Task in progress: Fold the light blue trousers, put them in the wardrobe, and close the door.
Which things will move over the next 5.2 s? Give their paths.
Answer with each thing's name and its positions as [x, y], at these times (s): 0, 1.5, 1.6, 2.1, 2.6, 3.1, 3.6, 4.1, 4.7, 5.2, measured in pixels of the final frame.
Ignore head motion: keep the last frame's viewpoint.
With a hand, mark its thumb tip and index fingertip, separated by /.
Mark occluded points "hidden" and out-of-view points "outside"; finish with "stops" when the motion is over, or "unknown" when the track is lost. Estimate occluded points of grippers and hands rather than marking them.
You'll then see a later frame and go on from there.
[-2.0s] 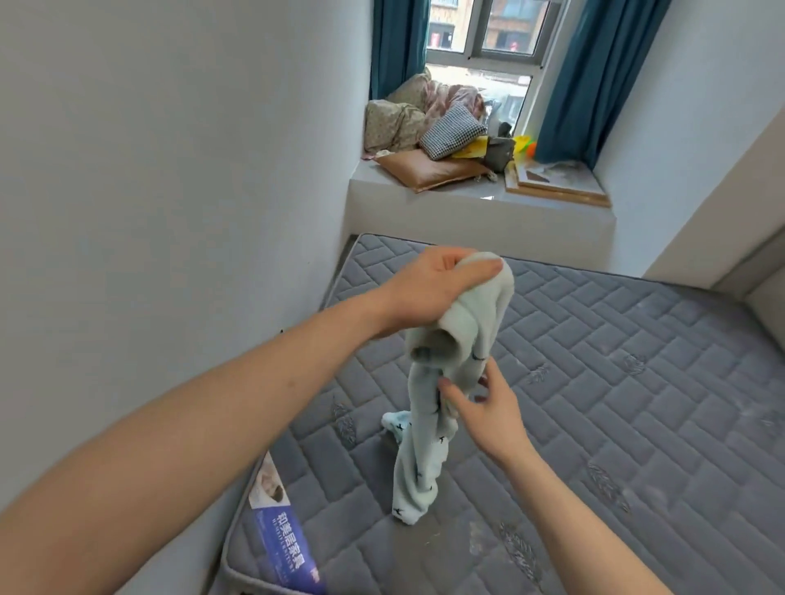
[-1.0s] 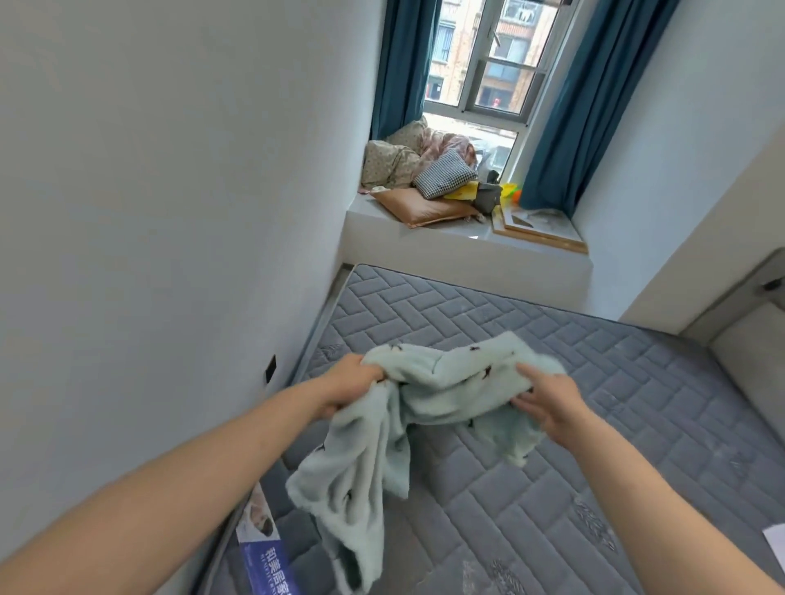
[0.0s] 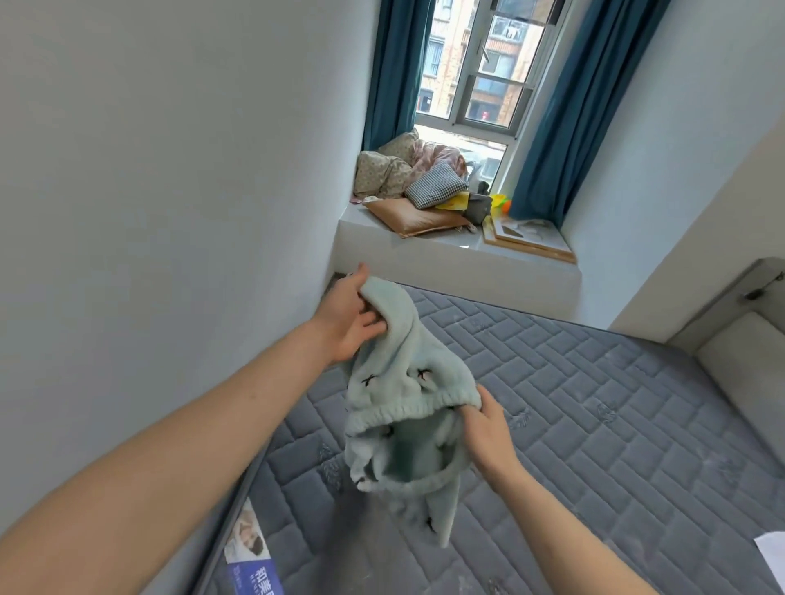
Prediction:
light blue patterned trousers: [407, 411] [446, 470] [453, 430] [550, 188] [556, 213] [449, 425] [425, 487] stops
left hand: [372, 267]/[390, 282] [364, 369]/[362, 371] [398, 318]/[394, 325] [493, 11]/[511, 6] [503, 108]/[501, 121] [371, 463]/[371, 473] outside outside outside/[332, 593] outside/[340, 566]
right hand: [460, 410]/[445, 403] [557, 440]/[551, 443] [553, 387]/[547, 388] [679, 81]/[672, 75] [682, 178]/[670, 167] [519, 515]/[518, 513] outside [426, 570]/[438, 543] [409, 572]/[410, 538] outside/[425, 593]

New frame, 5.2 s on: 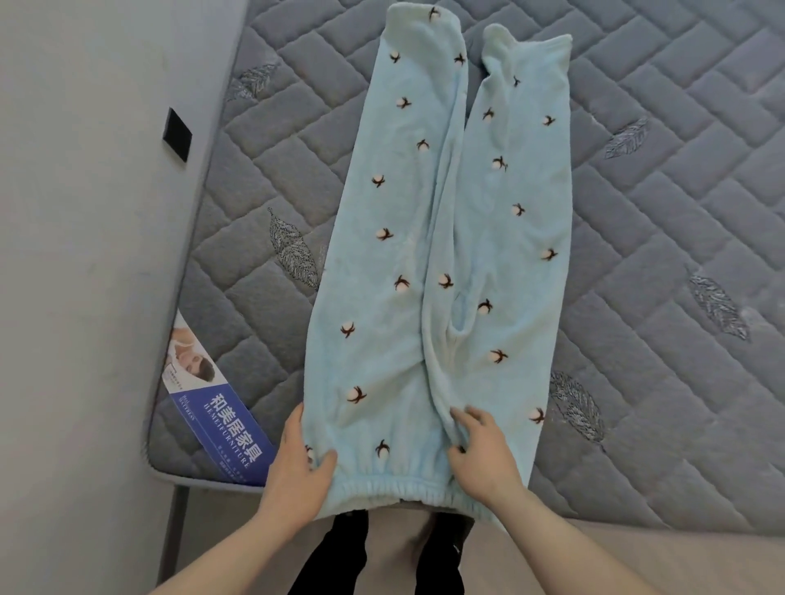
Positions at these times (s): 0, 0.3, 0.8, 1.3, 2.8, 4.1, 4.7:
light blue patterned trousers: [442, 276] [463, 285] [498, 290] [503, 289] [498, 241] [505, 200] [507, 184]
left hand: [333, 452]/[314, 398] [389, 447]/[392, 390] [537, 484]/[535, 433] [440, 374]/[457, 355] [432, 218]/[399, 170] [427, 222]/[399, 162] [427, 222]/[399, 163]
right hand: [456, 445]/[454, 407] [511, 448]/[504, 415] [576, 467]/[563, 437] [533, 377]/[536, 359] [542, 198]/[555, 189] [518, 77]/[540, 78] [566, 59]/[583, 39]

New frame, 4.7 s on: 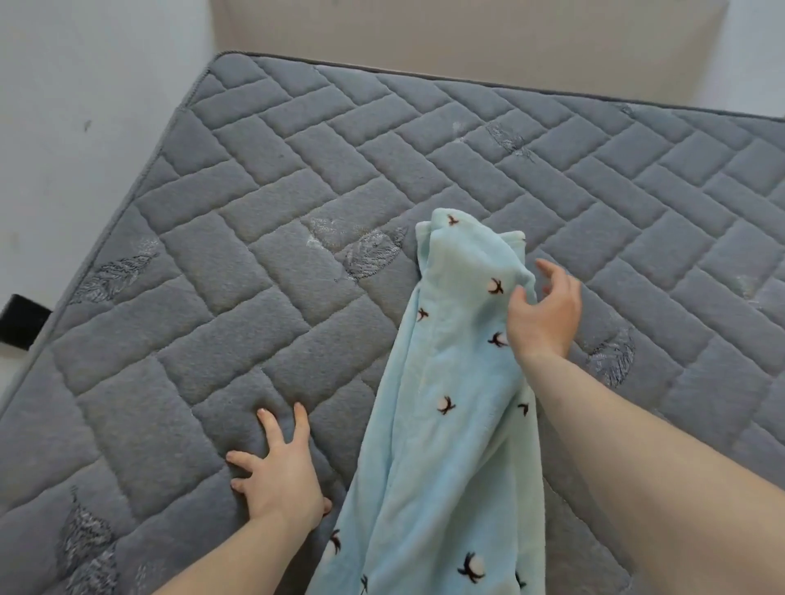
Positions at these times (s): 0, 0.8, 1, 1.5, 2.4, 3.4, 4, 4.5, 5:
light blue patterned trousers: [448, 448] [447, 448] [444, 466] outside outside outside outside outside outside
left hand: [332, 493]/[295, 400] [330, 490]/[295, 398] [330, 494]/[296, 400] [432, 509]/[398, 370] outside [397, 570]/[408, 558] outside outside outside
right hand: [518, 286]/[538, 261] [482, 259]/[494, 260] [498, 263]/[521, 255] [530, 504]/[514, 448] outside [496, 589]/[518, 516] outside outside outside

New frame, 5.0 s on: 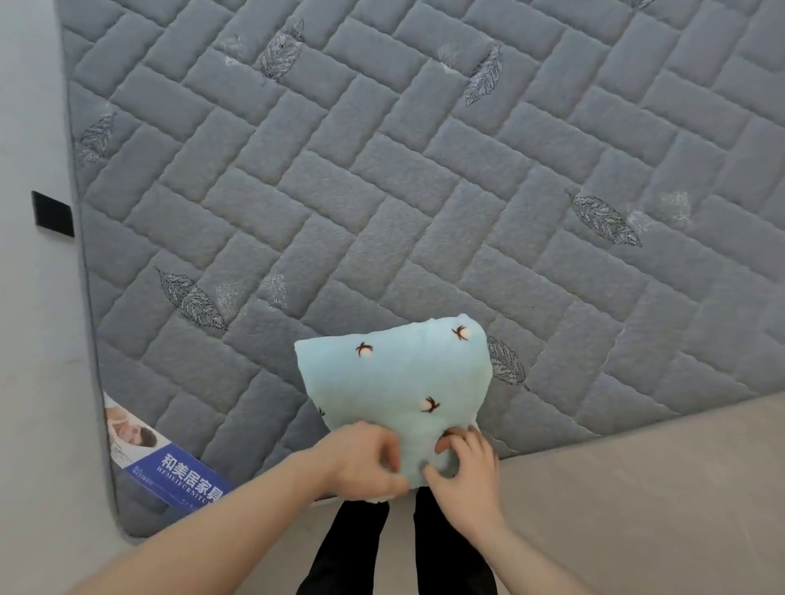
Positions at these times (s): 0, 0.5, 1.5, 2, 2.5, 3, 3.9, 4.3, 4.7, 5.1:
light blue patterned trousers: [399, 393] [407, 411] [571, 587] outside hidden hidden hidden hidden hidden hidden
left hand: [408, 478]/[397, 462] [420, 401]/[405, 316] outside unknown
right hand: [423, 470]/[436, 458] [417, 447]/[449, 455] outside unknown

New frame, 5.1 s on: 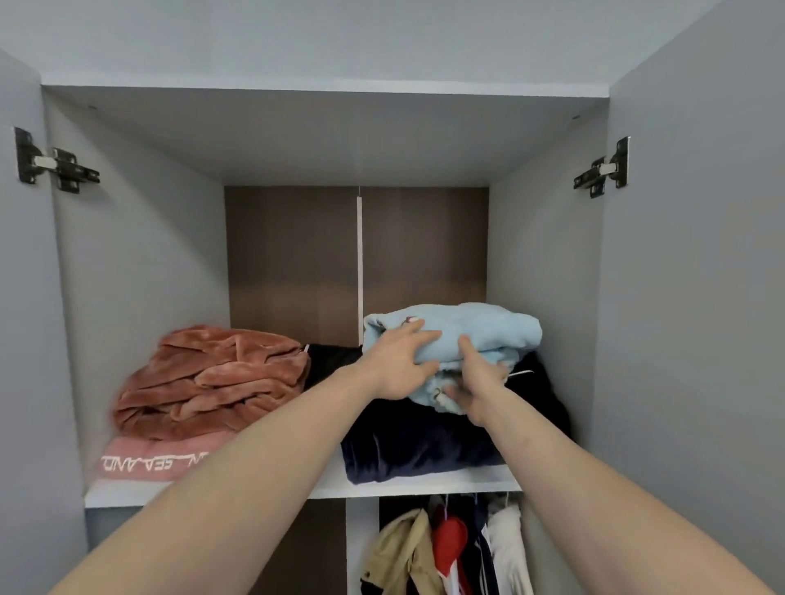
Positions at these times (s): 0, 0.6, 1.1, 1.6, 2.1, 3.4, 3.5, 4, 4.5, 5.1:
light blue patterned trousers: [451, 343] [446, 350] [444, 348] [430, 343] [430, 343] [430, 343] [430, 343] hidden hidden hidden
white wardrobe door: [31, 343] [31, 343] [31, 343] [31, 343] outside [172, 414] [170, 412] [194, 389] [207, 383] [206, 395]
white wardrobe door: [693, 319] [693, 319] [693, 319] [693, 319] [693, 319] [557, 404] [546, 402] [499, 365] [491, 351] [486, 373]
left hand: [437, 360]/[434, 325] [422, 367]/[426, 341] [394, 372]/[400, 327] outside unknown
right hand: [460, 331]/[477, 359] [469, 368]/[480, 343] [504, 384]/[485, 338] outside/[609, 583] unknown

